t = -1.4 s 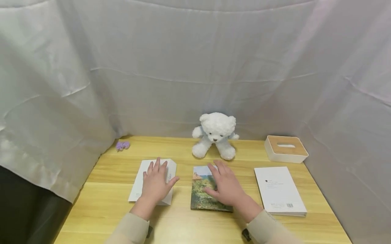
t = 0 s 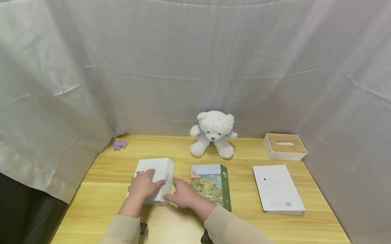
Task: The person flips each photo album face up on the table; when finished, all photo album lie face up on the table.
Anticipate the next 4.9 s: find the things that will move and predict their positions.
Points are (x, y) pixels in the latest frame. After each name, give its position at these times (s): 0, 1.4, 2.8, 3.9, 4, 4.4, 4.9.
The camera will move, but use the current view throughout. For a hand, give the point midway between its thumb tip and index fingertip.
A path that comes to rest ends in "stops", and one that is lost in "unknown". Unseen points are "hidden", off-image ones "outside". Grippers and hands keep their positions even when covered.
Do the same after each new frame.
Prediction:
white photo album: (152, 180) (156, 179) (165, 175) (160, 174) (160, 175) (157, 175) (156, 176)
left hand: (160, 174) (159, 175) (161, 169) (156, 167) (155, 168) (156, 170) (150, 171)
right hand: (168, 187) (168, 185) (175, 172) (169, 173) (168, 174) (165, 179) (163, 186)

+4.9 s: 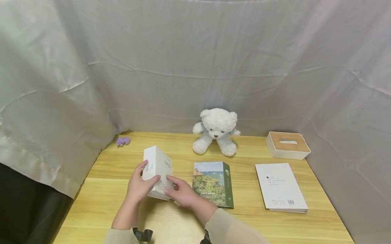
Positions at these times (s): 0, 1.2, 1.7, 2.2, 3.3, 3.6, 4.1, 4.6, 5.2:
left hand: (153, 168) (145, 174) (145, 174) (144, 174) (172, 165) (195, 174) (204, 180) (209, 188) (215, 185)
right hand: (166, 183) (167, 190) (167, 190) (166, 189) (216, 180) (227, 180) (228, 185) (228, 185) (230, 179)

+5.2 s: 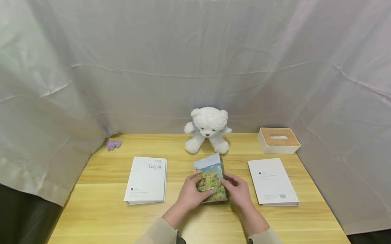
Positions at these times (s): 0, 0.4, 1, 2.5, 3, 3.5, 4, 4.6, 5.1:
left hand: (208, 184) (210, 183) (216, 180) (212, 172) (211, 174) (208, 175) (208, 175) (202, 176) (202, 181)
right hand: (223, 177) (224, 176) (229, 173) (217, 185) (218, 183) (218, 183) (217, 185) stops

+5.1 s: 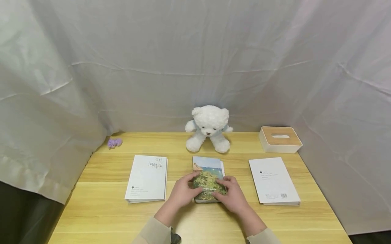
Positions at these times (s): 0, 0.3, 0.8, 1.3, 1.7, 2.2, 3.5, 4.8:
left hand: (202, 180) (201, 181) (199, 182) (198, 178) (217, 171) (260, 191) (273, 196) (279, 180)
right hand: (215, 186) (215, 187) (213, 188) (226, 184) (248, 179) (285, 179) (295, 181) (291, 178)

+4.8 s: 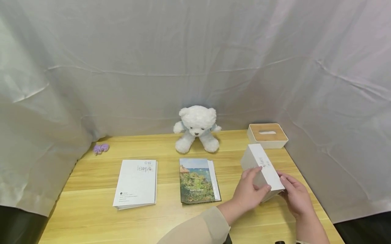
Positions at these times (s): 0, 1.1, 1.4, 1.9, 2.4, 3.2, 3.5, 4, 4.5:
white photo album: (262, 172) (261, 170) (259, 170) (254, 171) (253, 171) (254, 173) stops
left hand: (267, 176) (264, 175) (260, 176) (255, 177) (257, 176) (251, 175) (250, 177) (248, 179) (250, 182)
right hand: (278, 174) (273, 181) (270, 181) (267, 178) (267, 179) stops

